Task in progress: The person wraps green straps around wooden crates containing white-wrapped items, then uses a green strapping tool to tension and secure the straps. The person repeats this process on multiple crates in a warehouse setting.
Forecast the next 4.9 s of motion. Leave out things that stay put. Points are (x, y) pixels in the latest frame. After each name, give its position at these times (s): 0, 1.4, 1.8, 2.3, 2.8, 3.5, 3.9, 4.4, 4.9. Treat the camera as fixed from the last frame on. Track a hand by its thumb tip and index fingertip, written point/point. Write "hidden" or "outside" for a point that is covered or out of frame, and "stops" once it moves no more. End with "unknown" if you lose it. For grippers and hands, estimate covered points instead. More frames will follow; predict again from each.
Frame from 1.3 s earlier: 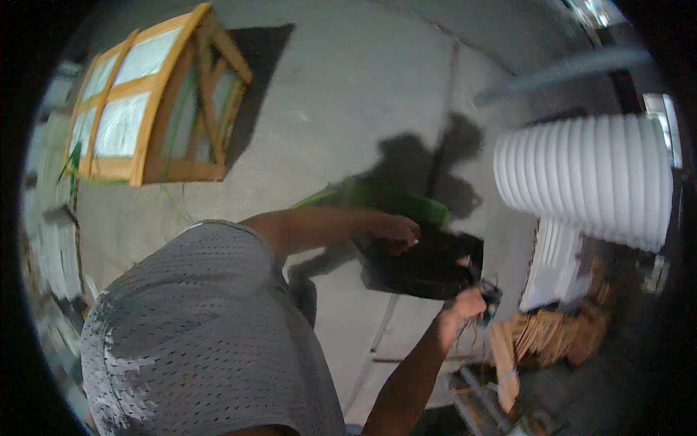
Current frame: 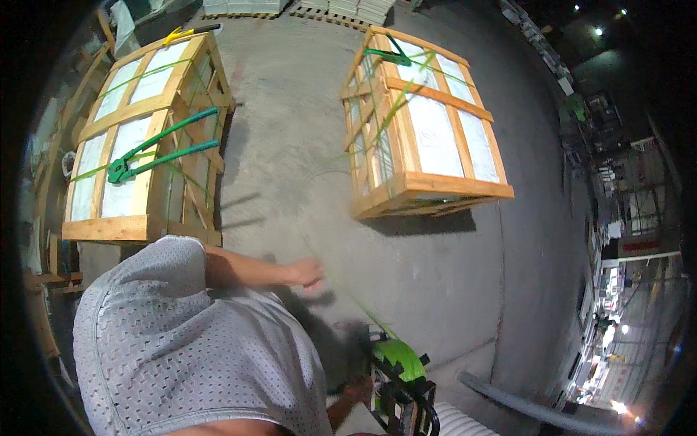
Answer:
green plastic strap: (381, 125) (381, 125) (381, 125) (381, 125) (381, 125) (377, 105) (378, 96) (379, 88) (382, 70)
small metal strap seal: hidden hidden (313, 60) (407, 54) hidden hidden hidden hidden hidden
left hand: (325, 277)/(321, 277) (295, 92)/(294, 91) (302, 59)/(300, 60) (332, 36)/(330, 41) (372, 40)/(368, 44) (381, 70)/(378, 73) (382, 69)/(379, 72) (381, 73)/(380, 77) (384, 65)/(381, 70)
right hand: (367, 377)/(373, 377) (296, 83)/(292, 91) (314, 59)/(313, 62) (409, 53)/(405, 55) (399, 71)/(397, 74) (393, 66)/(388, 69) (392, 66)/(389, 71) (390, 69)/(387, 74) (395, 75)/(391, 79)

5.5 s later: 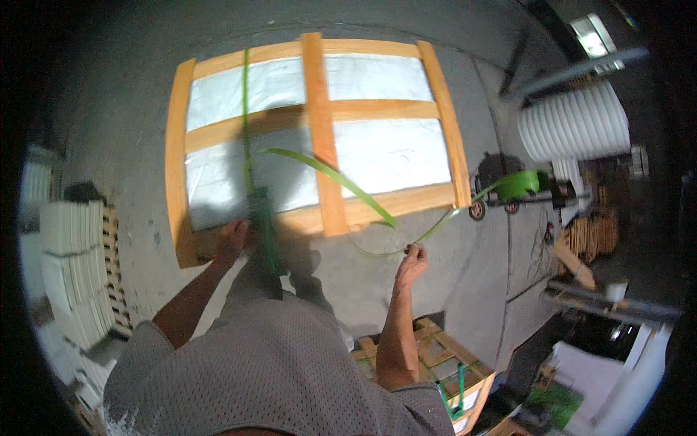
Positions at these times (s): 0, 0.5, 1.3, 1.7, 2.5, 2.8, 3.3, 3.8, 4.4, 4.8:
long-handled green strap crimper: (453, 392) (453, 392) (453, 392) (453, 392) (491, 379) (466, 379) (395, 343) (272, 186) (242, 146) (254, 159)
left hand: (245, 223)/(246, 227) (304, 255)/(299, 251) (336, 306)/(330, 303) (351, 330)/(344, 327) (329, 338)/(323, 328) (364, 339)/(360, 332) (388, 340)/(392, 328) (121, 124)/(136, 165) (141, 127)/(154, 148) (172, 132)/(180, 152)
right hand: (412, 247)/(410, 245) (337, 344)/(333, 342) (340, 413)/(337, 409) (404, 409)/(410, 410) (489, 394)/(498, 392) (499, 384)/(498, 389) (458, 369)/(456, 376) (567, 170)/(554, 193) (379, 83)/(374, 95) (378, 104)/(370, 114)

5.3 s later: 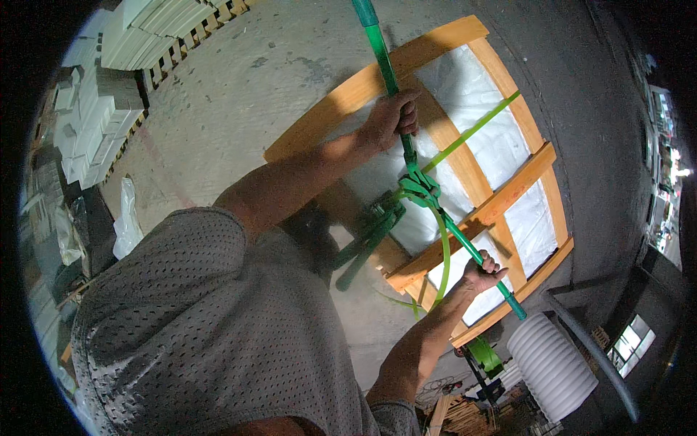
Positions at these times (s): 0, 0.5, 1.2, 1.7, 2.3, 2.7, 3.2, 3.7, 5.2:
long-handled green strap crimper: (420, 186) (412, 190) (419, 186) (416, 188) (412, 185) (407, 192) (409, 198) (412, 197) (463, 253)
left hand: (414, 87)/(400, 110) (377, 78)/(369, 103) (397, 71)/(387, 92) (353, 42)/(353, 57) outside outside outside/(314, 1) (309, 77)/(310, 86) (457, 214)/(446, 205)
right hand: (509, 270)/(494, 274) (491, 278)/(474, 278) (497, 273)/(487, 272) (504, 291)/(494, 286) (550, 311)/(540, 306) (545, 320)/(532, 321) (545, 339)/(536, 333) (527, 362)/(521, 354) (510, 278)/(492, 274)

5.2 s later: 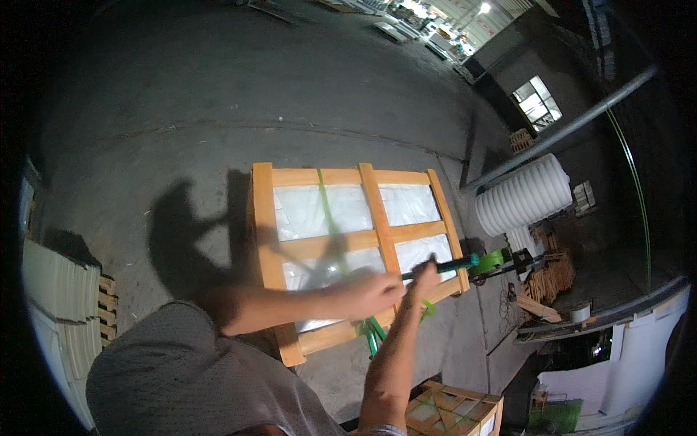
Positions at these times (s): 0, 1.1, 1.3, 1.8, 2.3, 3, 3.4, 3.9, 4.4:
long-handled green strap crimper: (405, 278) (338, 275) (311, 260) (298, 265) stops
green strap tensioner: (374, 335) (374, 335) (374, 335) (374, 335) (361, 318) (354, 318) (355, 319) (360, 317) (361, 315)
left hand: (398, 294)/(391, 293) (234, 347)/(223, 340) (246, 340)/(242, 336) (254, 342)/(252, 341) (281, 328)/(274, 325) (295, 326)/(292, 316) (295, 327)/(292, 318) (296, 329)/(295, 318) (300, 328)/(298, 320)
right hand: (431, 255)/(423, 265) (417, 226)/(409, 238) (260, 267)/(262, 257) (330, 326)/(331, 322) (366, 344)/(375, 345) (358, 342)/(365, 343) (360, 343)/(363, 344) (365, 343)/(368, 342) (372, 336)/(375, 336)

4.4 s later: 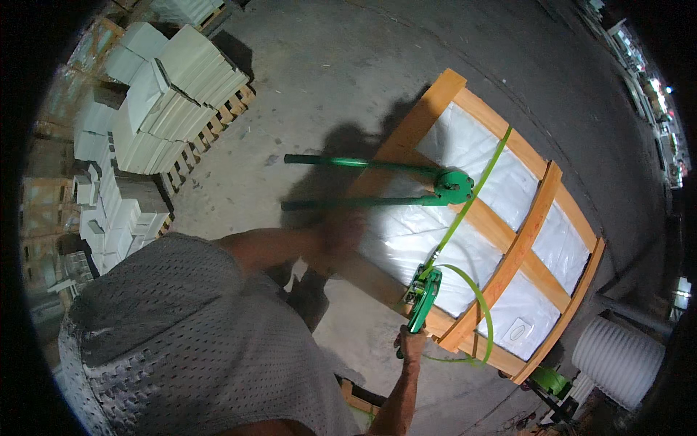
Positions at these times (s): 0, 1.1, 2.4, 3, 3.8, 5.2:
green strap tensioner: (421, 298) (364, 364) (331, 376) (323, 359) (334, 351) (366, 228)
green plastic strap: (479, 296) (460, 414) outside outside (294, 379) (310, 398)
left hand: (357, 245)/(364, 237) (359, 245)/(363, 236) (308, 344)/(308, 329) (297, 321)/(309, 313) (299, 320)/(294, 310) (344, 219)/(344, 207)
right hand: (408, 325)/(409, 327) (324, 371)/(322, 366) (293, 370)/(292, 369) (310, 391)/(317, 390) (296, 348)/(292, 345) (311, 359)/(305, 352)

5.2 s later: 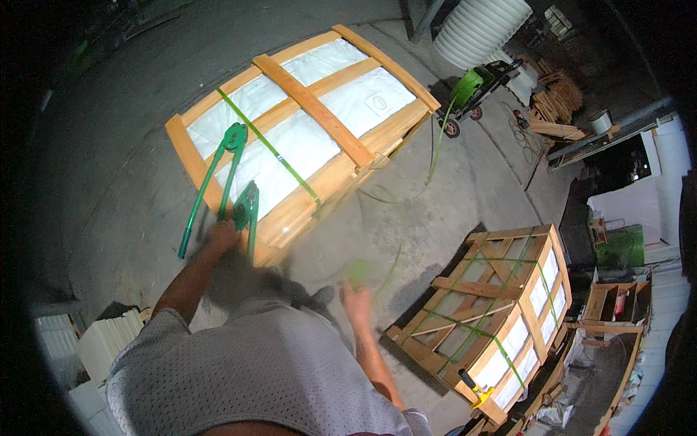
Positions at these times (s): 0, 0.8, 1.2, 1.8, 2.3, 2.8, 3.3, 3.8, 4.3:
green plastic strap: (358, 272) (312, 266) (329, 299) (358, 285) (360, 292) (387, 292) (401, 282) (417, 267) (434, 246)
left hand: (239, 230)/(232, 229) (326, 261)/(329, 265) (345, 297)/(344, 300) (350, 299)/(349, 309) (346, 300)/(347, 309) (349, 306)/(344, 314) (369, 303)/(368, 311) (376, 288)/(368, 301) (386, 265)/(378, 278)
right hand: (346, 280)/(342, 287) (328, 286)/(337, 271) (336, 294)/(338, 281) (374, 270)/(362, 279) (377, 273)/(366, 286) (436, 273)/(423, 278) (375, 295)/(369, 292) (410, 267)/(406, 266) (447, 246)/(437, 240)

